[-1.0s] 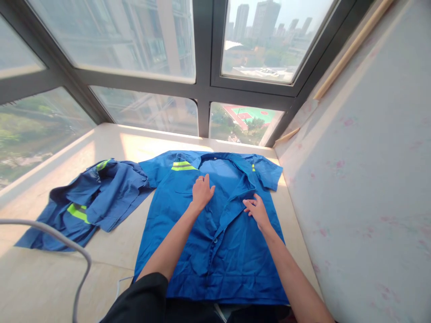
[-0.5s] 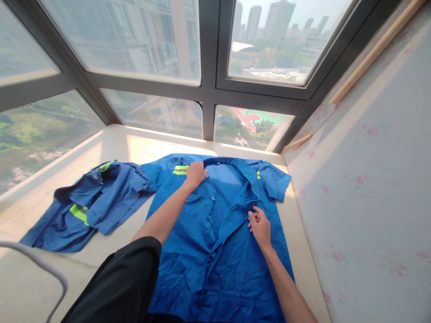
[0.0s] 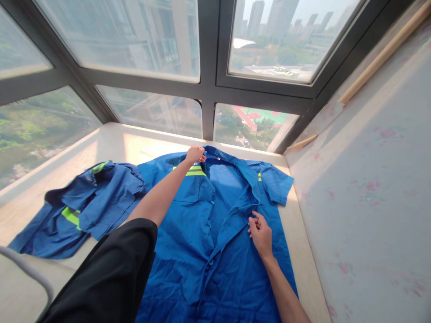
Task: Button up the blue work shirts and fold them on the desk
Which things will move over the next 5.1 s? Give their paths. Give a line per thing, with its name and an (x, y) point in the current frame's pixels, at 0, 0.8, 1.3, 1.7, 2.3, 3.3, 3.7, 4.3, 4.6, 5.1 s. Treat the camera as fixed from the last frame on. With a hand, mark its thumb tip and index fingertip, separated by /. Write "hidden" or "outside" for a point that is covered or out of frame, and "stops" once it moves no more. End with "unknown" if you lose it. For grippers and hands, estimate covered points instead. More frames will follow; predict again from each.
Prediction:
left hand: (204, 151)/(206, 154) (218, 219)/(219, 211) (211, 234)/(211, 225) (215, 234)/(214, 221) (211, 225)/(214, 227) (215, 220)/(215, 222) (215, 219)/(215, 221) (213, 224)/(215, 219) stops
right hand: (250, 217)/(251, 212) (249, 211)/(253, 209) (247, 212)/(252, 220) (236, 223)/(243, 231) (226, 222)/(226, 218) (221, 222)/(216, 224) (218, 225)/(216, 227) (221, 224)/(217, 226) (220, 223)/(214, 222) (220, 223)/(213, 222)

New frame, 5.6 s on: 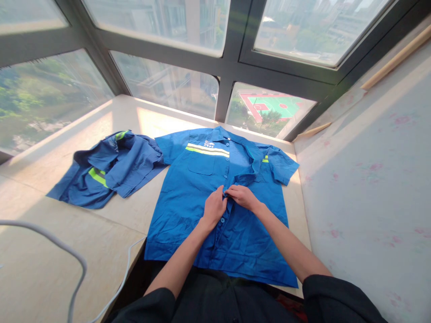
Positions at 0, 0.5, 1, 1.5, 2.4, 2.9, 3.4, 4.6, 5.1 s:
left hand: (226, 198)/(224, 187) (223, 198)/(224, 187) (222, 198)/(224, 189) (223, 197)/(225, 192) (222, 196)/(225, 195) (223, 196)/(226, 196) (226, 192)/(226, 194) (224, 211)/(224, 198) (216, 222)/(217, 205)
right hand: (229, 194)/(224, 195) (228, 193)/(226, 197) (229, 193)/(226, 197) (230, 192)/(224, 194) (229, 191)/(230, 193) (225, 193)/(227, 197) (226, 194)/(229, 197) (225, 193)/(225, 195) (243, 202)/(246, 190)

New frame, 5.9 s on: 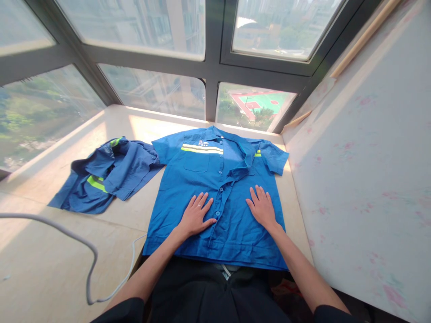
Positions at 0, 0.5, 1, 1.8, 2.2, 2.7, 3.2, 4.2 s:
left hand: (214, 219)/(213, 199) (217, 217)/(222, 207) (217, 219)/(219, 203) (216, 229)/(217, 206) (207, 217)/(209, 200) (214, 226)/(209, 202) (224, 180)/(226, 176) (223, 173)/(224, 178)
right hand: (248, 200)/(250, 189) (229, 208)/(229, 210) (223, 209)/(225, 217) (219, 206)/(220, 204) (226, 217)/(225, 202) (230, 213)/(228, 201) (246, 181)/(247, 168) (248, 158)/(242, 156)

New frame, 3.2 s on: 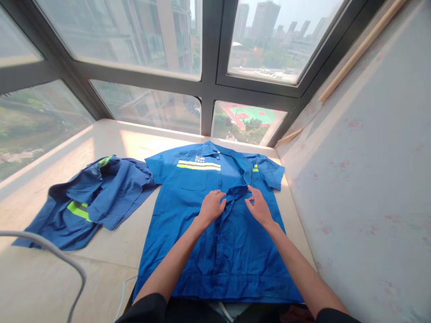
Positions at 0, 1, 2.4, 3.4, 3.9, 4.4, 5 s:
left hand: (225, 199)/(226, 194) (223, 192)/(224, 197) (216, 196)/(215, 195) (215, 190)/(220, 191) (218, 191)/(220, 192) (219, 189)/(219, 189) (220, 192)/(220, 187)
right hand: (247, 199)/(246, 185) (247, 175)/(241, 172) (219, 187)/(217, 189) (221, 188)/(223, 191) (222, 189)/(223, 192) (224, 188)/(218, 188) (223, 189)/(219, 190)

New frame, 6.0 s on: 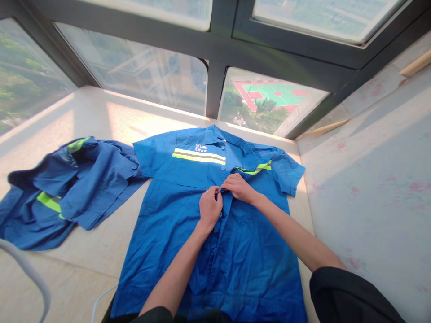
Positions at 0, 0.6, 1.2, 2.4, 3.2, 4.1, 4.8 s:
left hand: (219, 194)/(220, 190) (218, 192)/(219, 190) (218, 191)/(220, 187) (210, 211)/(202, 195) (145, 159)/(138, 152) (213, 178)/(215, 169) (229, 180)/(228, 175)
right hand: (225, 186)/(220, 190) (223, 185)/(220, 186) (221, 190)/(222, 191) (238, 208)/(241, 194) (240, 212)/(243, 198) (242, 212)/(244, 200) (233, 181)/(231, 166)

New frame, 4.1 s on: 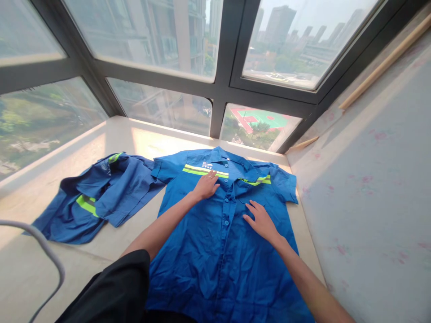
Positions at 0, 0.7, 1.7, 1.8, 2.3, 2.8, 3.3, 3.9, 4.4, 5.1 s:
left hand: (218, 185)/(220, 178) (232, 186)/(231, 183) (230, 182)/(230, 184) (230, 182)/(231, 184) (228, 183)/(230, 185) (235, 180)/(237, 177) (229, 175)/(229, 178) (235, 170)/(235, 168) (233, 163)/(233, 167) (223, 185)/(225, 184)
right hand: (244, 214)/(245, 204) (235, 187)/(233, 175) (235, 185)/(238, 185) (234, 184)/(239, 182) (243, 188)/(242, 191) (238, 185)/(236, 182) (240, 183)/(237, 183) (236, 178)/(239, 179) (243, 175)/(241, 179) (233, 182)/(222, 181)

